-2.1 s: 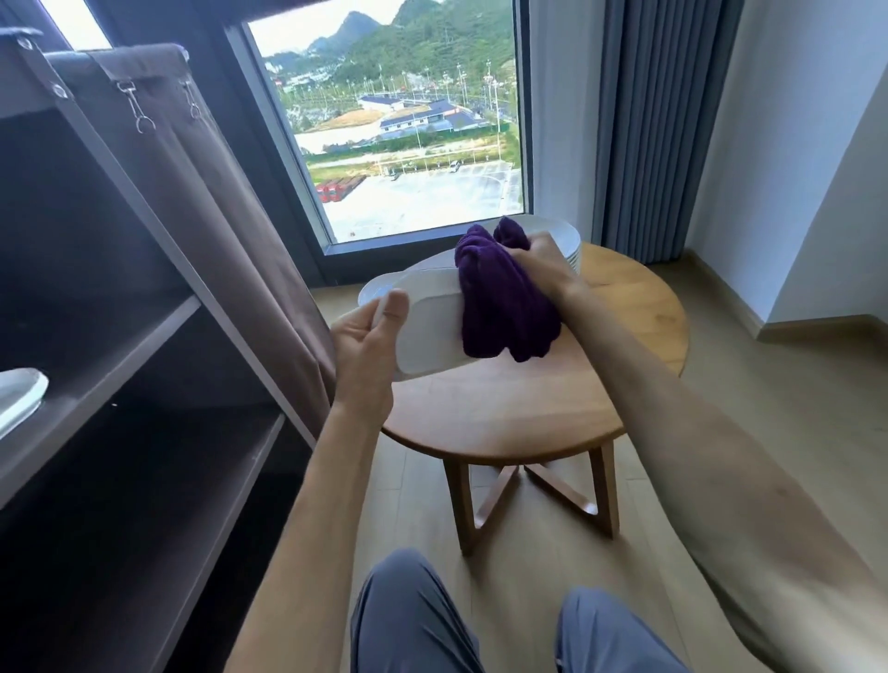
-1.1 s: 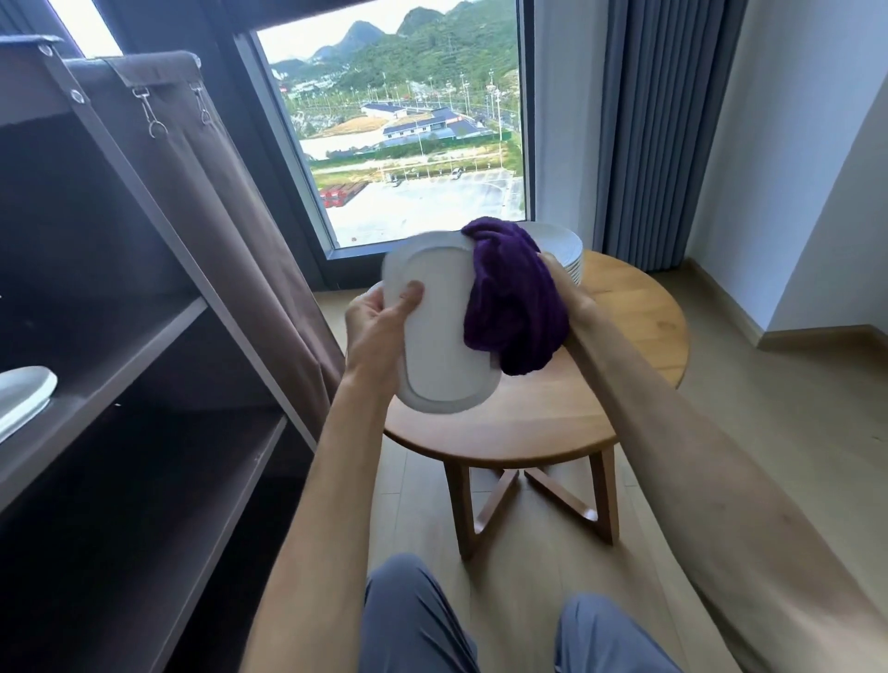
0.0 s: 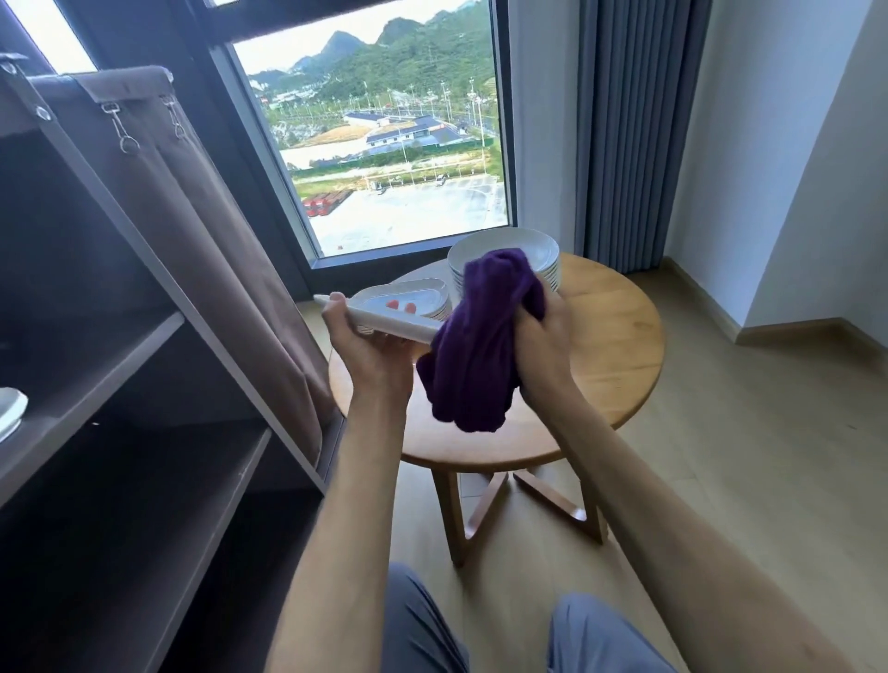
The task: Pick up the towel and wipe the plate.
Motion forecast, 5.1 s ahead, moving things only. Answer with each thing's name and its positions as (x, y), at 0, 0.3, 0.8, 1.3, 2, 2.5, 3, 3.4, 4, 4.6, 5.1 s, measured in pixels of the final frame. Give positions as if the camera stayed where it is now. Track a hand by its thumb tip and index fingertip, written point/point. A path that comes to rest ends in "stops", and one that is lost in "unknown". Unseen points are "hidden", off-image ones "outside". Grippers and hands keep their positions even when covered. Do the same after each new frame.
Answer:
purple towel: (480, 341) (477, 396) (475, 376) (487, 332) (401, 328) (473, 353) (489, 324) (479, 312) (459, 332) (437, 317) (480, 320)
white oblong plate: (391, 322) (416, 309) (431, 310) (443, 347) (385, 275) (411, 329) (439, 360) (433, 366) (409, 302) (455, 378) (432, 360)
left hand: (351, 289)/(379, 288) (380, 287)/(408, 277) (407, 269)/(429, 272) (427, 336)/(440, 325) (349, 274)/(394, 281) (408, 345)/(412, 326) (441, 334)/(444, 347) (453, 347)/(454, 311) (412, 300)/(428, 289) (451, 328)/(448, 316) (430, 365)/(421, 335)
right hand: (496, 295)/(494, 298) (467, 359)/(464, 337) (479, 335)/(483, 346) (493, 281)/(501, 295) (392, 309)/(414, 254) (479, 331)/(472, 334) (481, 262)/(507, 284) (477, 252)/(502, 272) (466, 284)/(465, 296) (441, 256)/(459, 256) (503, 282)/(508, 294)

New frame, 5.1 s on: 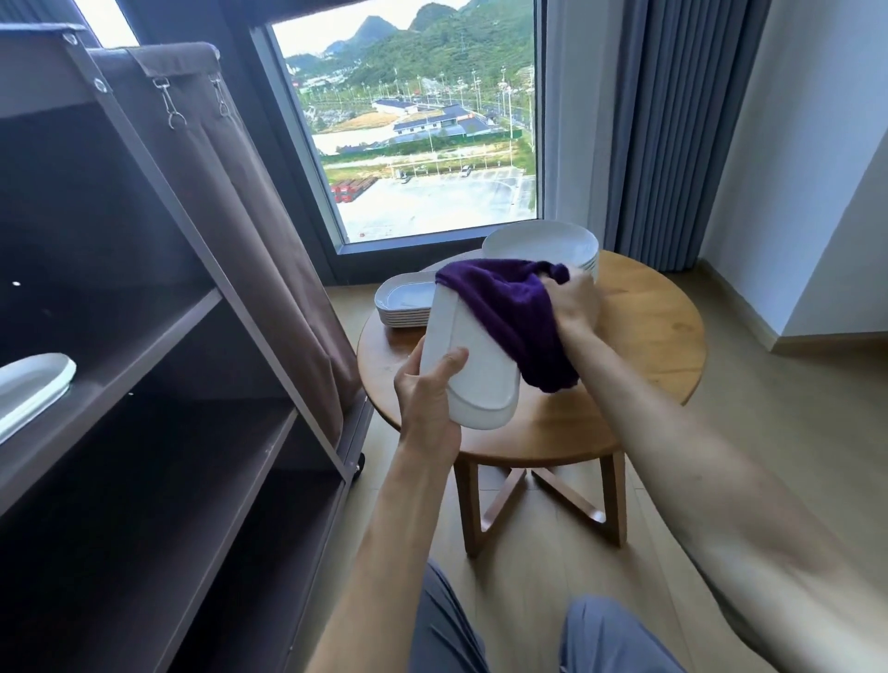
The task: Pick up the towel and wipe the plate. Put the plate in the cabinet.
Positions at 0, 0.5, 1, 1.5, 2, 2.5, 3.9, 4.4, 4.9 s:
purple towel: (518, 312) (502, 356) (502, 356) hidden hidden hidden (539, 338) (549, 333) (534, 340)
white oblong plate: (472, 350) (453, 262) (273, 275) outside outside outside hidden hidden (18, 386)
white oblong plate: (407, 293) (407, 293) (407, 293) (407, 293) (407, 293) (407, 293) (431, 269) (440, 260) (436, 274)
left hand: (470, 354)/(461, 323) (439, 306)/(447, 275) (263, 292)/(155, 269) outside outside outside (403, 293)/(382, 292) (375, 305)/(378, 307) (384, 310)/(392, 300)
right hand: (542, 275)/(546, 287) (502, 207)/(485, 220) (328, 246)/(323, 242) outside/(6, 291) outside/(17, 335) (7, 354)/(39, 371) (496, 335)/(519, 320) (520, 338)/(521, 338) (516, 348)/(546, 332)

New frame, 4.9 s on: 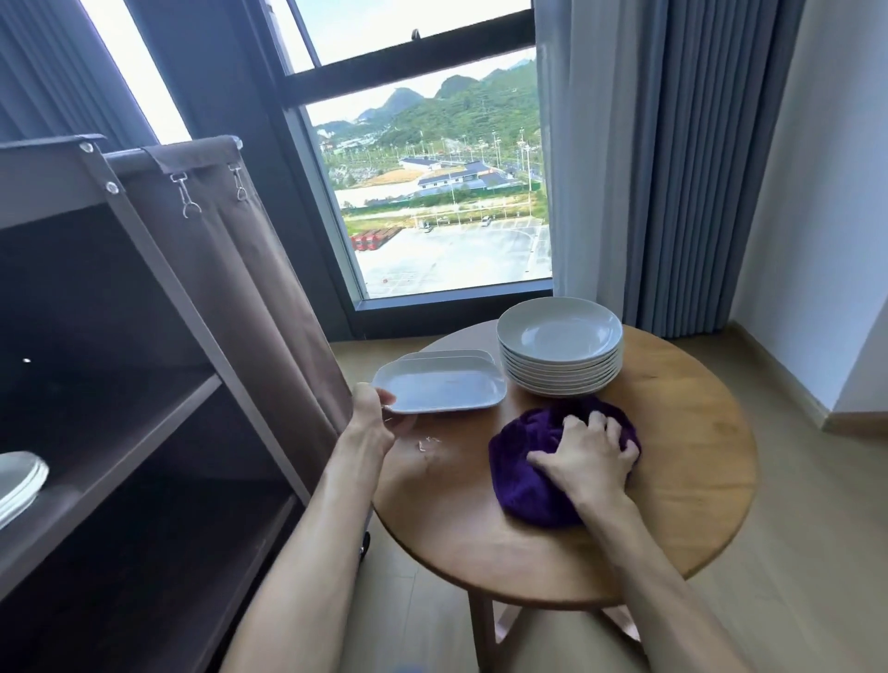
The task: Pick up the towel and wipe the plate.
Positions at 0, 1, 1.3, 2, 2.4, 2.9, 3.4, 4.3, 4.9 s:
purple towel: (552, 461) (473, 413) (479, 416) (477, 432) (459, 410) (464, 428) (503, 404) (481, 429) (443, 384)
white oblong plate: (440, 386) (433, 403) (440, 387) (406, 401) (422, 368) (424, 397) (426, 387) (438, 409) (415, 424)
left hand: (389, 401)/(397, 390) (429, 436)/(439, 419) (416, 428)/(407, 405) (396, 403)/(381, 395) (424, 415)/(413, 377) (388, 407)/(397, 377) (429, 419)/(412, 396) (427, 419)/(412, 372) (396, 357)/(441, 361)
right hand: (533, 450)/(567, 430) (453, 430)/(504, 390) (465, 430)/(478, 416) (473, 428)/(476, 410) (458, 399)/(455, 380) (449, 409)/(455, 403) (491, 392)/(500, 383) (474, 400)/(476, 404) (425, 397)/(422, 384)

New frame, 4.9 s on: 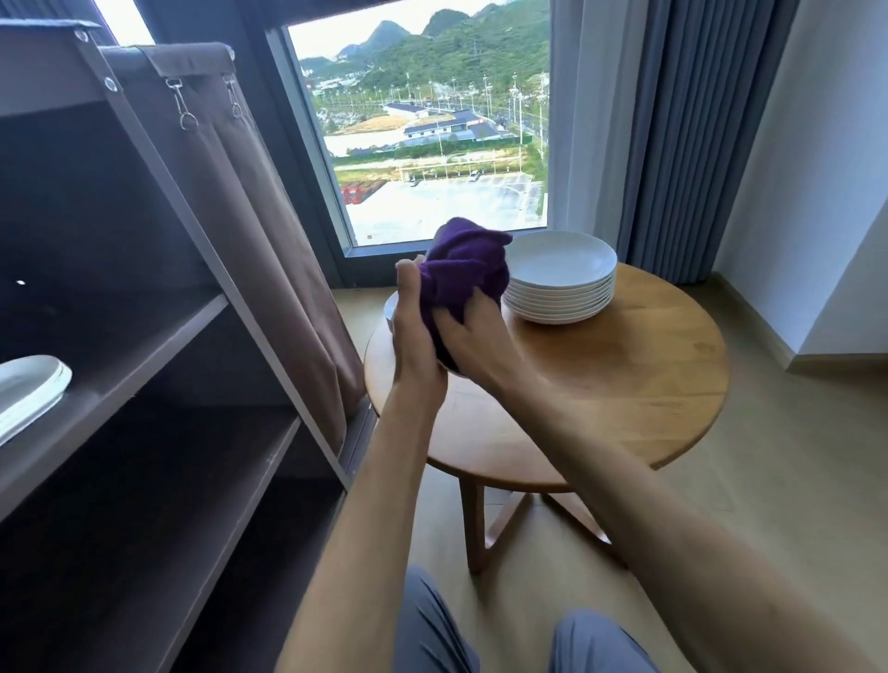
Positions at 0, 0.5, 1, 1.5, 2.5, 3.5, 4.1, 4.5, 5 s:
purple towel: (461, 275) (478, 252) (474, 320) (515, 291) (512, 271) (464, 275) (438, 295) (492, 332) (472, 256)
white oblong plate: (430, 322) (439, 332) (431, 293) (457, 282) (469, 351) (473, 350) (407, 287) (461, 350) (484, 348)
left hand: (414, 256)/(451, 270) (431, 358)/(424, 283) (434, 328)/(401, 272) (454, 316)/(448, 310) (462, 325)/(463, 329) (433, 266)/(470, 277) (410, 255)/(449, 270) (487, 316)/(497, 311) (481, 286)/(495, 294)
right hand: (437, 303)/(433, 292) (446, 242)/(456, 255) (455, 312)/(460, 310) (505, 267)/(507, 273) (498, 256)/(502, 269) (448, 276)/(458, 288) (429, 292)/(441, 295) (481, 326)/(500, 316) (454, 259)/(473, 261)

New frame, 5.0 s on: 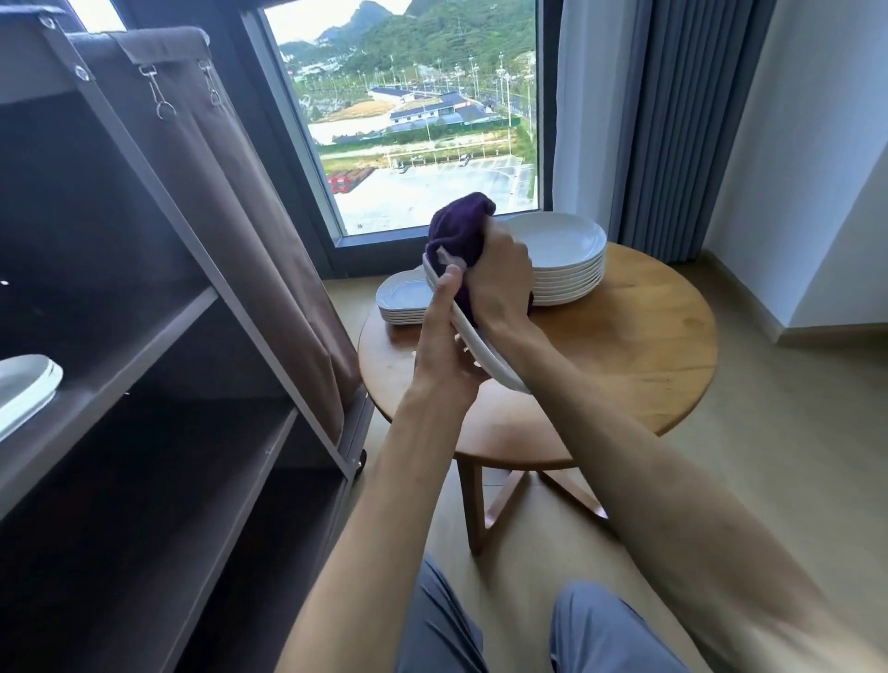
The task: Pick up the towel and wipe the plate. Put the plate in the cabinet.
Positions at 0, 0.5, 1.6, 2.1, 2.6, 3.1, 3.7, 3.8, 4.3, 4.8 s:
purple towel: (459, 239) (505, 317) (529, 338) stops
white oblong plate: (475, 330) (399, 304) (356, 282) (91, 330) outside outside outside outside stops
left hand: (470, 268)/(485, 276) (375, 268)/(393, 270) (348, 305)/(258, 281) (32, 391)/outside outside outside outside outside (287, 295)/(204, 240) (447, 291)/(422, 255)
right hand: (442, 242)/(461, 243) (509, 295)/(519, 300) (424, 261)/(424, 270) (134, 273)/(133, 283) outside outside outside outside/(12, 298) (299, 236)/(328, 198) (487, 291)/(502, 272)

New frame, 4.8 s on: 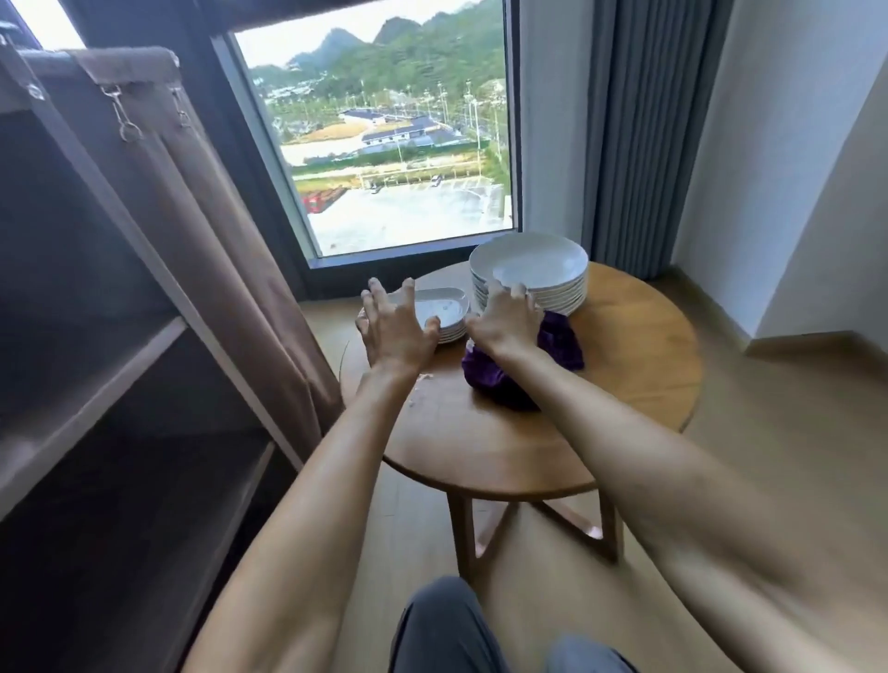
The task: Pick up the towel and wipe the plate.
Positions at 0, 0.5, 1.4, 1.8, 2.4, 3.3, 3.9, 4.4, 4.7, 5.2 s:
purple towel: (527, 361) (524, 343) (528, 342) (507, 365) (436, 319) (438, 305) (442, 339) (442, 348) (444, 381) (432, 298)
white oblong plate: (436, 308) (413, 313) (401, 314) (397, 329) (398, 347) (391, 331) (373, 317) (409, 371) (394, 357) (437, 363)
left hand: (432, 316)/(405, 280) (371, 320)/(355, 335) (354, 330)/(356, 320) (367, 350)/(377, 335) (398, 352)/(408, 339) (341, 320)/(360, 313) (375, 331)/(361, 324) (388, 330)/(398, 319) (351, 302)/(397, 298) (382, 256)/(442, 269)
right hand: (473, 315)/(487, 294) (461, 346)/(493, 343) (479, 344)/(494, 342) (522, 341)/(533, 334) (419, 307)/(418, 303) (433, 305)/(438, 304) (437, 332)/(440, 332) (414, 336)/(417, 327) (416, 356)/(414, 344) (410, 258)/(408, 262)

